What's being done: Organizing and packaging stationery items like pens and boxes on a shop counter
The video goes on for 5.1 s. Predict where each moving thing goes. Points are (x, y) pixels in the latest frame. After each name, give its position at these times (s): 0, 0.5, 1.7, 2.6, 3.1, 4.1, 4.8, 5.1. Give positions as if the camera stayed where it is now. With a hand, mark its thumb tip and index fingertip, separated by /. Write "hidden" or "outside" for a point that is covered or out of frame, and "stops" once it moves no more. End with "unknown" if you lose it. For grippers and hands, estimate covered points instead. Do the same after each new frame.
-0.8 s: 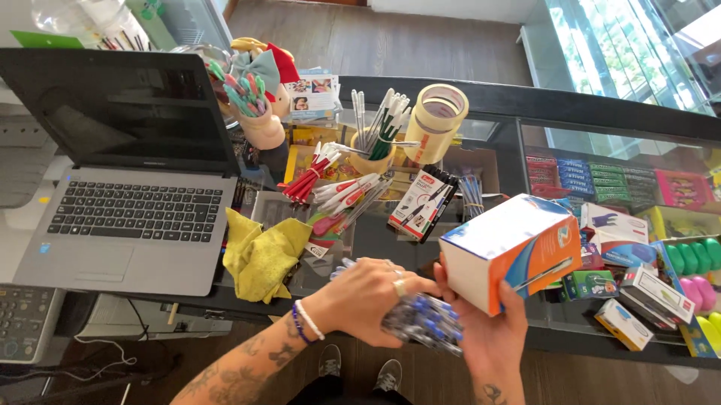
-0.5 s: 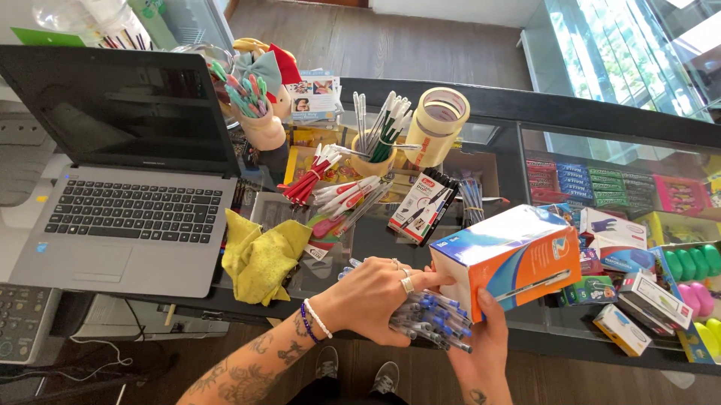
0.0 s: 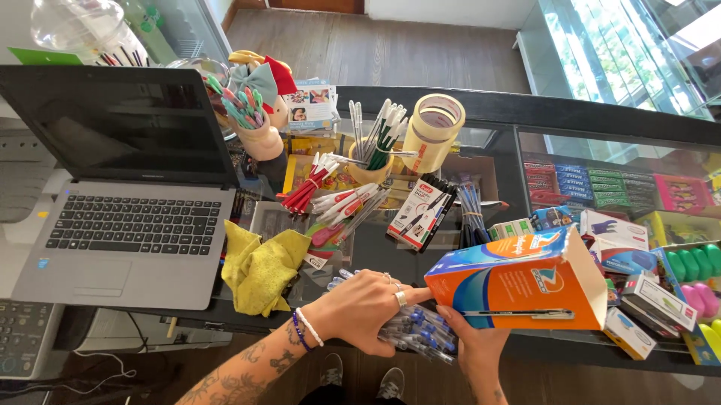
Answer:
orange and blue pen box: (516, 281) (486, 305) (425, 271) (422, 254) (496, 229) (431, 186) stops
bunch of clear pens with blue caps: (410, 324) (378, 295) (375, 293) (359, 275) (343, 288) (344, 282) (393, 271) (390, 265)
left hand: (396, 349)/(438, 288) (366, 323)/(414, 265) (358, 322)/(401, 272) (354, 305)/(391, 256) (335, 319)/(361, 275) (362, 291)/(370, 257) (403, 262)/(401, 248) (408, 263)/(408, 253)
right hand: (441, 306)/(491, 274) (491, 297)/(443, 278) (416, 309)/(438, 277) (412, 293)/(442, 255) (476, 272)/(506, 225) (451, 236)/(502, 192) (398, 328)/(410, 254) (399, 306)/(404, 237)

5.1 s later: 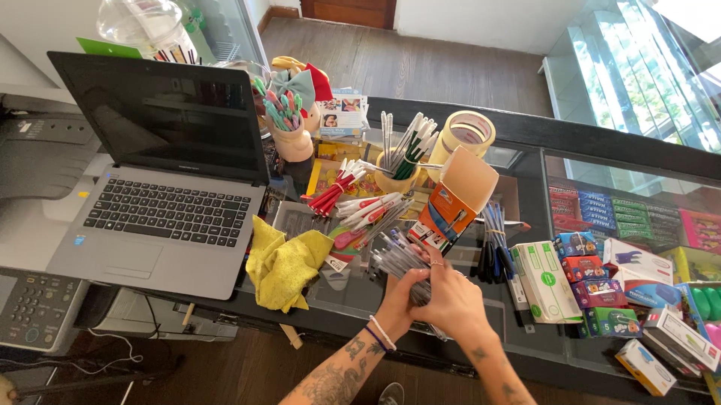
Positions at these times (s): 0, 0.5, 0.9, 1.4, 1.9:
bunch of clear pens with blue caps: (408, 270) (399, 275) (406, 287) (426, 297) (417, 288)
left hand: (426, 270)/(426, 261) (394, 281)/(369, 240) (414, 307)/(406, 256) (413, 333)/(406, 255) (401, 322)/(386, 254)
right hand: (414, 311)/(424, 244) (433, 297)/(421, 258) (431, 297)/(412, 262) (429, 344)/(468, 295) (446, 337)/(464, 300)

